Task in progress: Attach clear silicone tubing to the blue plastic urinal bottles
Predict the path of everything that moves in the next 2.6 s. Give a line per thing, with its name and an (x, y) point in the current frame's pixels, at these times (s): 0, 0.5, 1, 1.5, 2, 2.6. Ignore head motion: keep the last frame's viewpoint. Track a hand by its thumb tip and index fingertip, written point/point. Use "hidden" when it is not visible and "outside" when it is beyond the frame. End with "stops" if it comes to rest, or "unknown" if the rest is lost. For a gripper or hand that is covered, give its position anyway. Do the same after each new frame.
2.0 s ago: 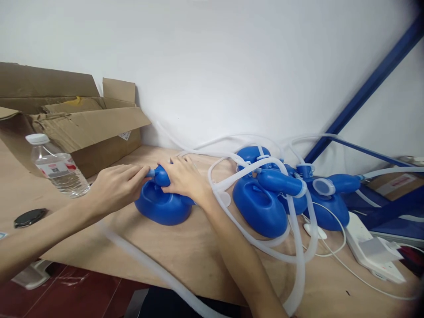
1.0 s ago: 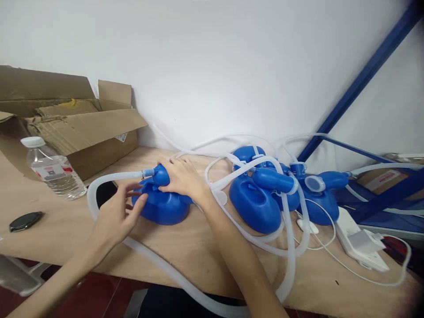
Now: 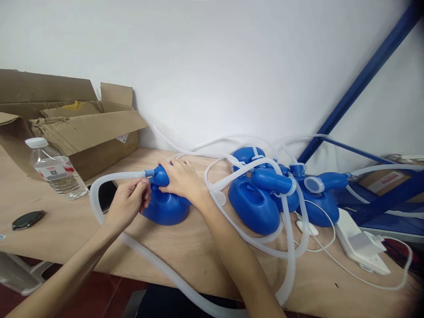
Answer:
left hand: (149, 179)/(144, 193) (154, 178)/(149, 186) (152, 177)/(146, 184) (155, 178)/(150, 186) (154, 174)/(151, 184) (146, 179)/(143, 169)

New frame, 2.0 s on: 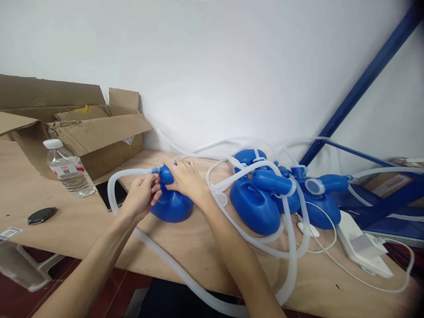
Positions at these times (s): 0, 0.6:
left hand: (159, 174)/(156, 183) (152, 178)/(149, 169)

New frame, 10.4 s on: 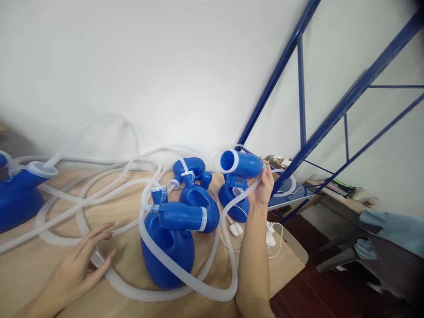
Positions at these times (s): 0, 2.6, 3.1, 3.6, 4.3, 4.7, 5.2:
blue urinal funnel cup: (241, 164) outside (147, 297) (161, 232) (147, 231) (148, 230) (144, 236)
translucent plastic lid: (97, 258) hidden outside (117, 245) (98, 241) (101, 238) (97, 239)
clear silicone tubing: (225, 225) (238, 209) (223, 206) (222, 190) (225, 187) (224, 188) (233, 192)
right hand: (264, 166)/(261, 161) outside/(128, 259) outside/(136, 238) (140, 273)/(151, 205) (124, 261)/(146, 202) (127, 260)/(146, 205) (126, 257)/(144, 205)

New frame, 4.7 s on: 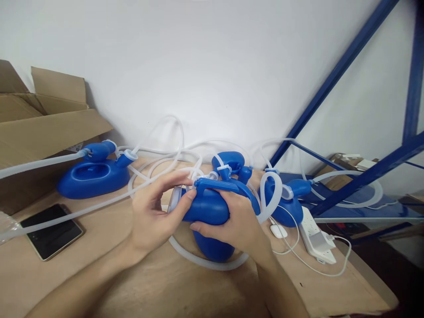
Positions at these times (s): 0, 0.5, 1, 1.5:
blue urinal funnel cup: (204, 205) (202, 208) (203, 216) (198, 218)
translucent plastic lid: (175, 202) (173, 202) (173, 219) (172, 220)
clear silicone tubing: (275, 181) (286, 186) (284, 184) (274, 182)
left hand: (192, 191)/(195, 180) (196, 191)/(197, 187) (194, 197)/(199, 192) (192, 201)/(189, 200)
right hand: (189, 223)/(199, 187) (188, 221)/(198, 187) (192, 234)/(195, 190) (188, 237)/(191, 198)

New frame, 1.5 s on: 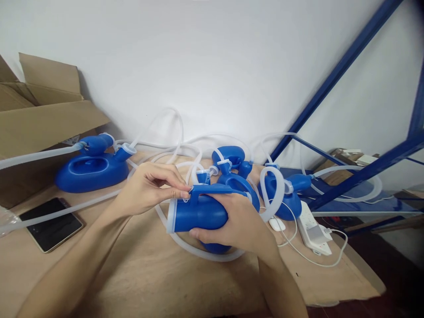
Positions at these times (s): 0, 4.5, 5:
blue urinal funnel cup: (199, 212) hidden (213, 166)
clear silicone tubing: (277, 177) hidden (165, 204)
left hand: (193, 195)/(190, 194) (197, 200)/(203, 186) (199, 191)/(200, 182)

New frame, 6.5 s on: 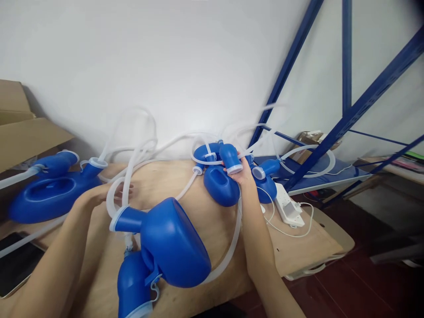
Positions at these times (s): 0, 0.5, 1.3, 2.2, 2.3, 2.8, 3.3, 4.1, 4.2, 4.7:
blue urinal bottle: (174, 243) (174, 243) (174, 243) (174, 243) (174, 243) (174, 243) (174, 243) (187, 224) (188, 223) (186, 229)
blue urinal funnel cup: (134, 284) (134, 284) (134, 284) (134, 284) (134, 284) (134, 284) (134, 284) (202, 215) (200, 203) (199, 194)
blue urinal funnel cup: (230, 158) (211, 156) (209, 168) (212, 159) (216, 165) (226, 162) (222, 164) stops
translucent plastic lid: (235, 170) (213, 167) (195, 167) (200, 158) (204, 165) (215, 166) stops
clear silicone tubing: (258, 126) (253, 95) (269, 172) (250, 173) (250, 173) (239, 185) (242, 171) stops
left hand: (136, 181)/(135, 183) (149, 167)/(150, 156) (206, 173)/(199, 162) (209, 166)/(209, 151) (212, 172)/(213, 156) (221, 174)/(221, 154) (118, 238)/(142, 218) (163, 203)/(159, 185) (165, 196)/(159, 185) (170, 208)/(169, 212)
right hand: (236, 152)/(227, 157) (217, 151)/(216, 159) (225, 179)/(226, 158) (237, 170)/(232, 165) (235, 174)/(228, 165) (229, 171)/(224, 168) (242, 161)/(233, 170) (212, 223)/(206, 207) (209, 218)/(204, 202) (199, 224)/(202, 202)

